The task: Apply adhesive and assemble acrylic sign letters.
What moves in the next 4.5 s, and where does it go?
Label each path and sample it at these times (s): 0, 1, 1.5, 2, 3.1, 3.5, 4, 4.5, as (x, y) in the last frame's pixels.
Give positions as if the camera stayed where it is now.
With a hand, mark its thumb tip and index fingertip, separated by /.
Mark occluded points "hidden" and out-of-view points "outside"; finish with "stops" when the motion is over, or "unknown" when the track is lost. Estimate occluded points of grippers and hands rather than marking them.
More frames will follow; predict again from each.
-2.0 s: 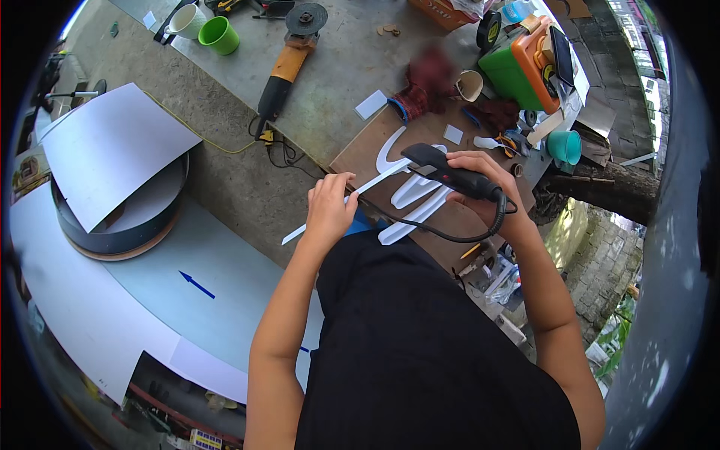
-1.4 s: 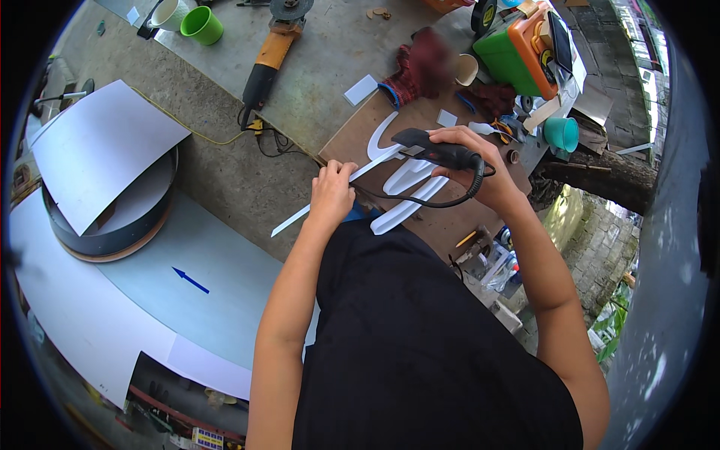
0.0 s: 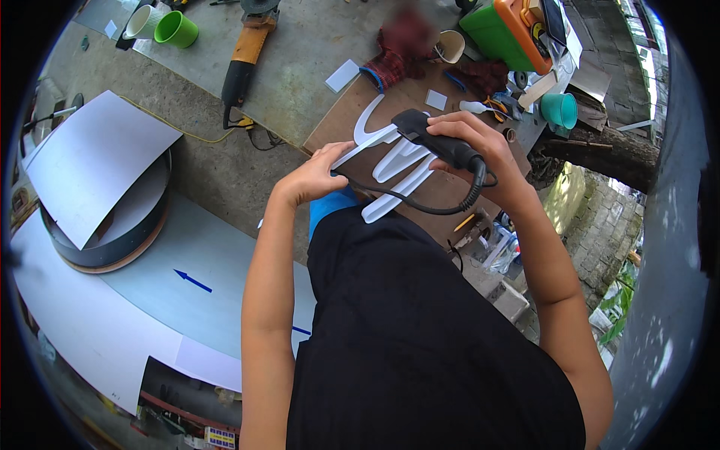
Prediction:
black hair straightener: (436, 141) (465, 206) (461, 212) (468, 205) (465, 194) (377, 138) (304, 47) (303, 59)
white acrylic letter with edging strip: (394, 155) (403, 148) (403, 146) (405, 143) (420, 135) (433, 117) (433, 117) (405, 130)
left hand: (342, 178)/(353, 146) (358, 144)/(368, 135) (362, 141)/(367, 133) (363, 142)/(366, 135) (344, 150)/(360, 129) (286, 211)/(297, 202) (226, 172)/(222, 160) (354, 153)/(356, 136)
right hand: (433, 166)/(433, 129) (460, 243)/(471, 209) (457, 249)/(465, 217) (458, 242)/(476, 207) (459, 229)/(452, 202) (374, 177)/(366, 162) (281, 79)/(283, 78) (375, 77)/(377, 63)

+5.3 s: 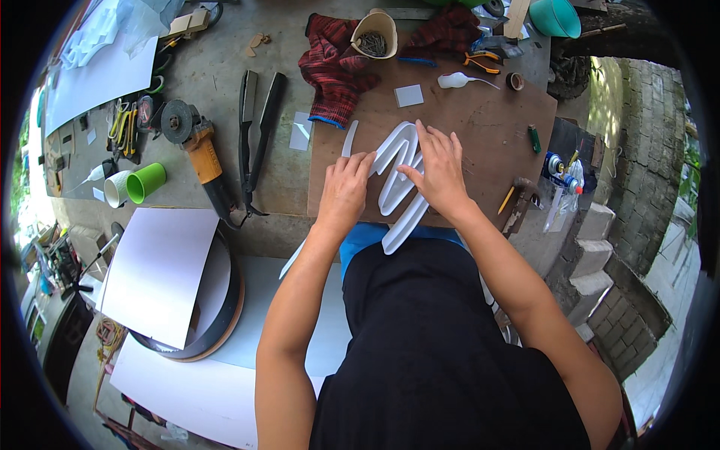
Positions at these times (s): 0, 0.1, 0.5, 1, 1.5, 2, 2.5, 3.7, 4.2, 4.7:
white acrylic letter with edging strip: (396, 174) (394, 174) (392, 176) (383, 185) (381, 186) (385, 184) (388, 182) (415, 184) stops
small white glue bottle: (453, 80) (453, 80) (453, 80) (453, 80) (453, 80) (453, 80) (453, 80) (449, 76) (475, 128) (464, 141)
right hand: (400, 169)/(420, 123) (400, 169)/(419, 122) (388, 147)/(389, 134) (387, 145)/(387, 141) (388, 145)/(389, 142) (389, 139)/(390, 128) (384, 149)/(388, 131) (437, 83)/(444, 61) (472, 131)/(458, 109) (475, 144)/(452, 117)

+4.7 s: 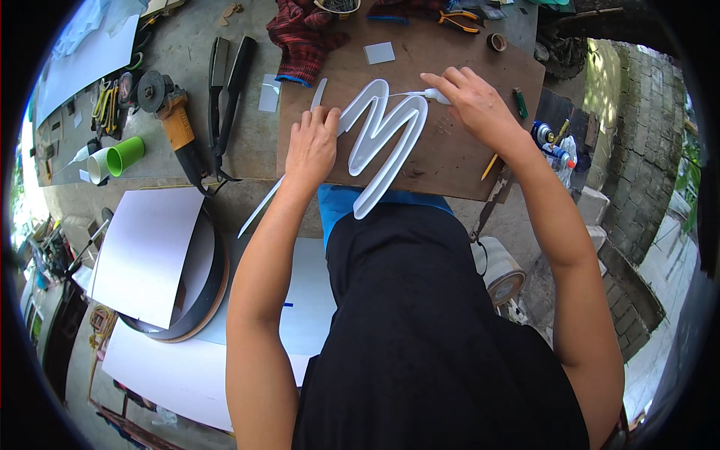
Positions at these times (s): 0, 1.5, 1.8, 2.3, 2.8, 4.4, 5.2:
small white glue bottle: (439, 96) (406, 87) (406, 88) (437, 82) (427, 42) (416, 36) (416, 36)
right hand: (453, 104)/(427, 74) (424, 86)/(403, 65) (423, 89)/(406, 69) (455, 89)/(433, 61) (426, 50)/(429, 34) (365, 106)/(375, 89) (361, 102)/(367, 93)

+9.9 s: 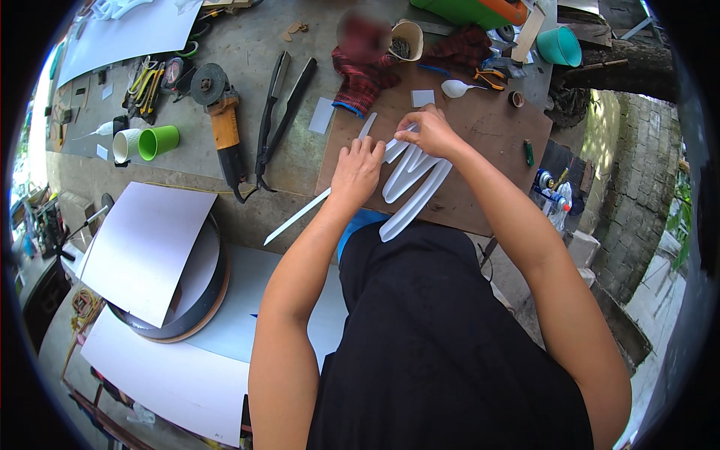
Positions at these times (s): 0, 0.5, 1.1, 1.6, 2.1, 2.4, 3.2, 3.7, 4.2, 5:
left hand: (375, 159)/(378, 147) (374, 159)/(379, 146) (375, 159)/(380, 147) (375, 160)/(381, 146) (376, 160)/(382, 145) (375, 161)/(381, 146) (366, 164)/(373, 153) (353, 175)/(366, 158) (354, 172)/(365, 156) (338, 179)/(343, 168)
right hand: (396, 139)/(400, 130) (396, 139)/(402, 129) (401, 125)/(404, 126) (399, 127)/(401, 133) (402, 128)/(402, 122) (395, 143)/(403, 125) (394, 144)/(402, 125) (395, 144)/(402, 126) (394, 143)/(401, 125) (392, 138)/(399, 120)

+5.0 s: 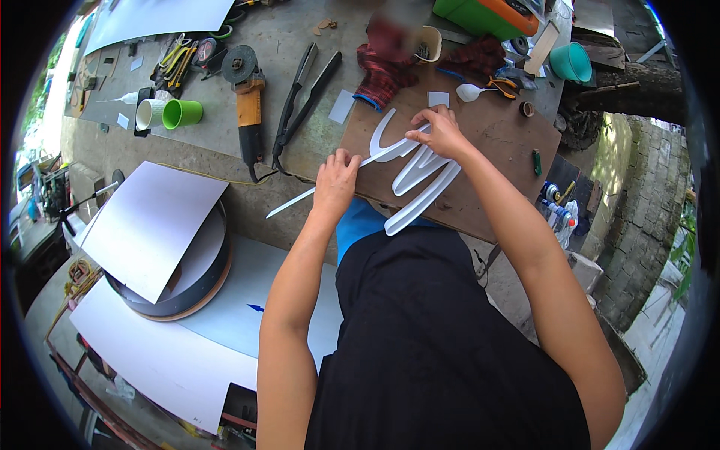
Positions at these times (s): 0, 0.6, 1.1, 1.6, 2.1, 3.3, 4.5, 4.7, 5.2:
black hair straightener: (300, 103) (300, 103) (300, 103) (300, 103) (300, 103) (277, 116) (416, 160) (414, 156) (413, 153)
left hand: (351, 171)/(357, 161) (367, 167)/(379, 148) (386, 162)/(398, 144) (369, 166)/(380, 149) (358, 172)/(366, 160) (352, 217)/(346, 201) (365, 175)/(365, 163) stops
right hand: (407, 138)/(415, 122) (413, 140)/(420, 123) (410, 142)/(419, 123) (411, 141)/(419, 124) (413, 132)/(423, 115) (294, 115)/(269, 107) (426, 179)/(403, 153) (423, 176)/(403, 150) (416, 171)/(401, 144)

